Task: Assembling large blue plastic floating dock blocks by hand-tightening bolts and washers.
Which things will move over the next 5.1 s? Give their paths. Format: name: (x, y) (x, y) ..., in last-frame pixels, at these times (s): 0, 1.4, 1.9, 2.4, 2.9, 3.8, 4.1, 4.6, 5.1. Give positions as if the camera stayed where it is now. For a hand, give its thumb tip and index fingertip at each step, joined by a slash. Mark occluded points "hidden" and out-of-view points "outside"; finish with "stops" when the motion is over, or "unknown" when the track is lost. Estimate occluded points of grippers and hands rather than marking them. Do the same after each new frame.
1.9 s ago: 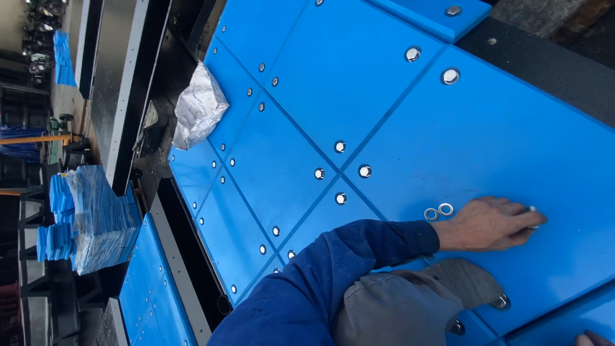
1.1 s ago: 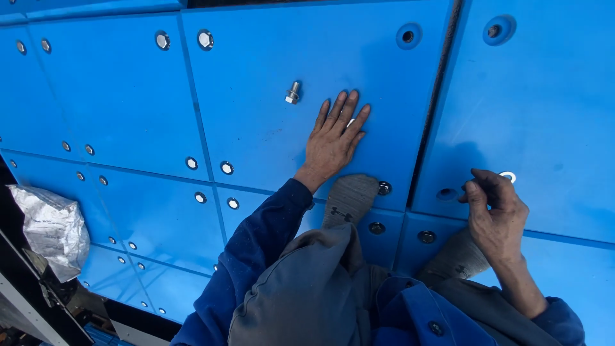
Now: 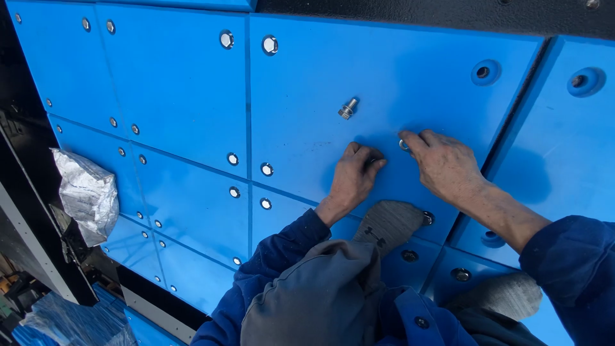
large blue plastic panel: (562, 163) (562, 163) (562, 163) (562, 163) (480, 102) (565, 102) (554, 107) (548, 113) (565, 89)
flat steel washer: (405, 145) hidden hidden hidden hidden outside stops

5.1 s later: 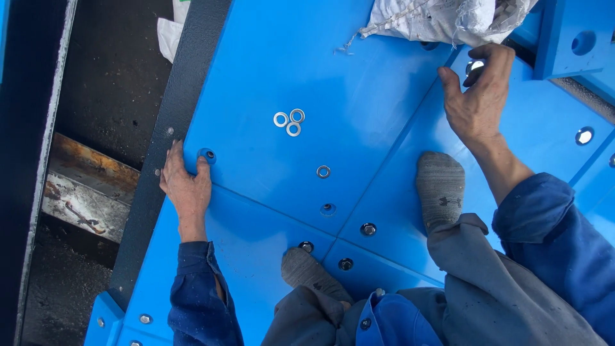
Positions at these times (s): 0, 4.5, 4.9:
large blue plastic panel: (307, 111) (272, 172) (277, 164)
left hand: (204, 160)/(180, 142) (263, 242)/(237, 234) (264, 246)/(237, 237)
right hand: (442, 76)/(471, 57) (412, 131)/(425, 112) (433, 115)/(444, 105)

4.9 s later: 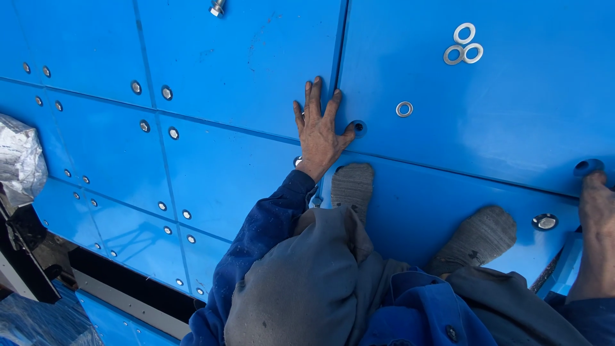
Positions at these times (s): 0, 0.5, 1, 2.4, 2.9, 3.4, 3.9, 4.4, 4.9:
steel hex bolt: hidden hidden hidden (603, 170) (551, 141) (526, 102) (372, 70) (369, 122) (365, 136)
flat steel washer: (464, 34) (464, 34) (464, 34) (464, 34) (455, 38) (421, 51) (349, 69) (355, 120) hidden
left hand: (353, 127)/(341, 92) (354, 126)/(335, 95) (322, 104)/(302, 81) (423, 72)/(421, 30) (460, 52)/(467, 32) (431, 63)/(425, 59) (358, 78)/(365, 71) (358, 127)/(363, 116) (333, 130)/(322, 116)
right hand: (590, 181)/(603, 182) (597, 183)/(601, 191) (608, 189)/(601, 182) (612, 175)/outside (554, 156)/(573, 130) (530, 121)/(547, 93) (377, 82)/(383, 65) (372, 128)/(377, 115) (366, 152)/(363, 139)

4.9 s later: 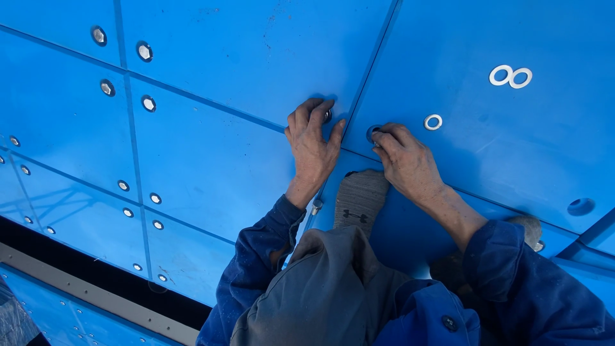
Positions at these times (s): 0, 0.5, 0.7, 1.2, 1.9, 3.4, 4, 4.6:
left hand: (341, 123)/(331, 104) (379, 133)/(341, 85) (376, 134)/(349, 91) (365, 137)/(339, 93) (367, 109)/(344, 69) (332, 153)/(328, 83) stops
right hand: (375, 153)/(375, 139) (383, 147)/(381, 135) (386, 146)/(382, 137) (383, 150)/(396, 147) (379, 149)/(397, 143) (379, 144)/(397, 138) (381, 146)/(389, 133) (382, 143)/(400, 140)

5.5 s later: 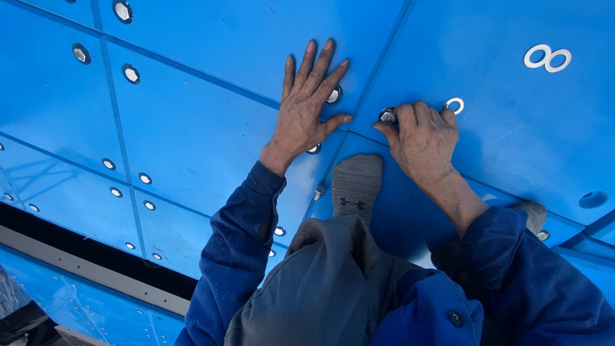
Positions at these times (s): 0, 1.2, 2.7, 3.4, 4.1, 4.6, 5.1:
flat steel washer: (537, 56) (537, 56) (537, 56) (537, 56) (511, 47) hidden hidden
flat steel washer: (557, 61) (557, 61) (557, 61) (535, 47) (514, 42) (418, 126) hidden
steel lock washer: (455, 106) (455, 106) (427, 93) (421, 91) (425, 108) (419, 129) hidden
left hand: (352, 125)/(348, 68) (343, 144)/(322, 73) (407, 115)/(413, 89) (421, 100)/(418, 83) (437, 112)/(437, 100) (414, 96)/(435, 110) (298, 119)/(297, 131)
right hand: (376, 128)/(401, 120) (371, 132)/(389, 120) (581, 176)/(593, 177) (503, 55)/(517, 50) (510, 47)/(528, 45) (422, 126)/(431, 109) (513, 120)/(533, 101)

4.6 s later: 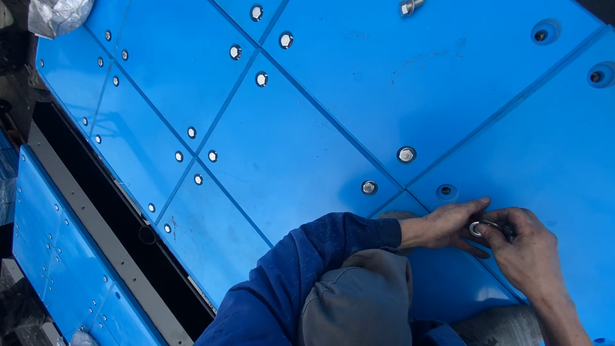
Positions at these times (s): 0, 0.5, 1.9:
large blue plastic panel: (538, 183) (538, 183) (560, 231)
left hand: (484, 202)/(493, 221) (387, 173)/(377, 181) (578, 69)/outside
right hand: (484, 227)/(496, 218) (556, 260)/(577, 254) (539, 329)/outside

